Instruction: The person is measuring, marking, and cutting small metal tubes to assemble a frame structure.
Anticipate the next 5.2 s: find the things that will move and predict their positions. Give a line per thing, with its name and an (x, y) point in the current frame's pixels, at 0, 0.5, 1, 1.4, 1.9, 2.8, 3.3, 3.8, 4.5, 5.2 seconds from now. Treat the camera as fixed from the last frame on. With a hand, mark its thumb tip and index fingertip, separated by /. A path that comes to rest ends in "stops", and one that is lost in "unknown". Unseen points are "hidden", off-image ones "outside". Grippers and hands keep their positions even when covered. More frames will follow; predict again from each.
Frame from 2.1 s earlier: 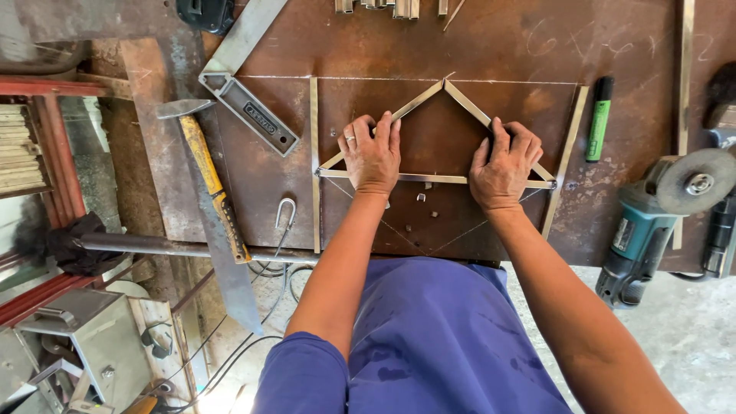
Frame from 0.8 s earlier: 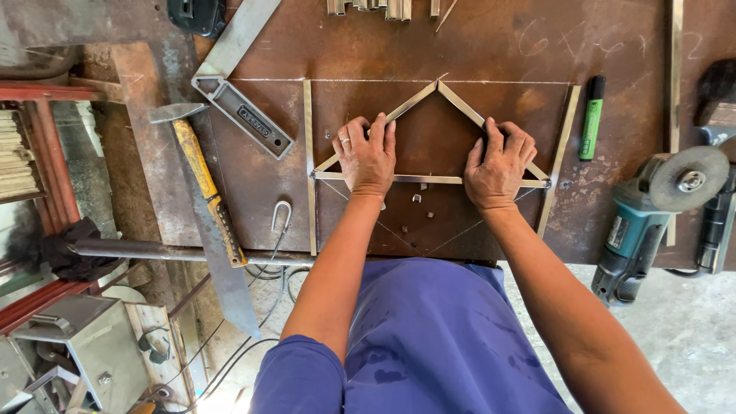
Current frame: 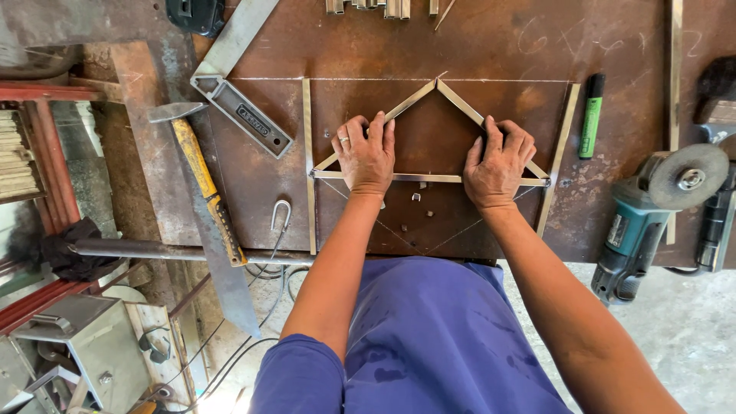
steel try square: (220, 79) (220, 79) (220, 79) (220, 79) (220, 79) (220, 79) (220, 79) (220, 79) (220, 79) (281, 98)
long square metal tube: hidden outside outside outside outside outside outside outside (735, 64) outside
left hand: (393, 120)/(382, 114) (407, 107)/(386, 95) (413, 101)/(391, 88) (388, 210)/(379, 208) (308, 229)/(304, 239) (350, 176)/(342, 181) (314, 235)/(309, 235) (411, 143)/(399, 141) (282, 94)/(227, 101) (278, 146)/(269, 138)
right hand: (480, 137)/(487, 115) (492, 125)/(509, 97) (538, 139)/(561, 120) outside (521, 171)/(539, 153) outside outside outside (704, 88)/outside (460, 209)/(466, 188)

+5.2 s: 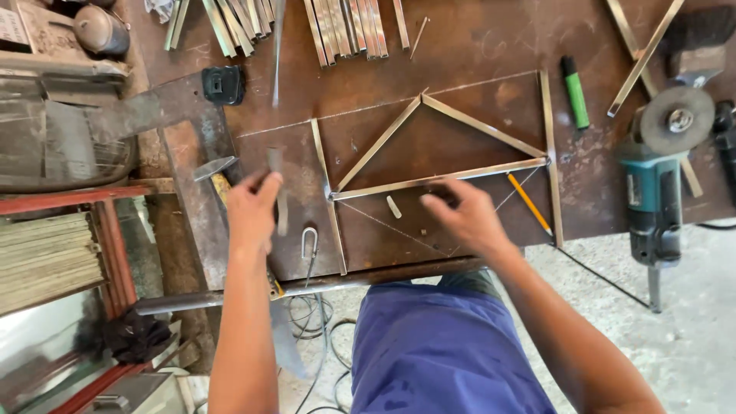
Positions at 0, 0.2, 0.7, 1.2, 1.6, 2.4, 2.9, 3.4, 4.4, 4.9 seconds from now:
steel try square: (276, 138) (381, 157) (408, 178) (406, 167) (408, 154) (414, 154) (412, 154) stops
left hand: (278, 176)/(272, 175) (353, 215)/(366, 221) (384, 259)/(377, 224) (369, 250)/(369, 212) (403, 155)/(380, 125) (356, 224)/(339, 195) (361, 224)/(362, 197) (361, 218)/(360, 201) (360, 217)/(360, 214) (359, 216)/(359, 213)
right hand: (425, 202)/(428, 186) (408, 208)/(406, 188) (423, 233)/(428, 225) (382, 225)/(376, 208) (384, 221)/(383, 206) (384, 213)/(376, 193) (381, 218)/(375, 196) (382, 221)/(373, 196) (412, 156)/(421, 147) (412, 154)/(420, 147)

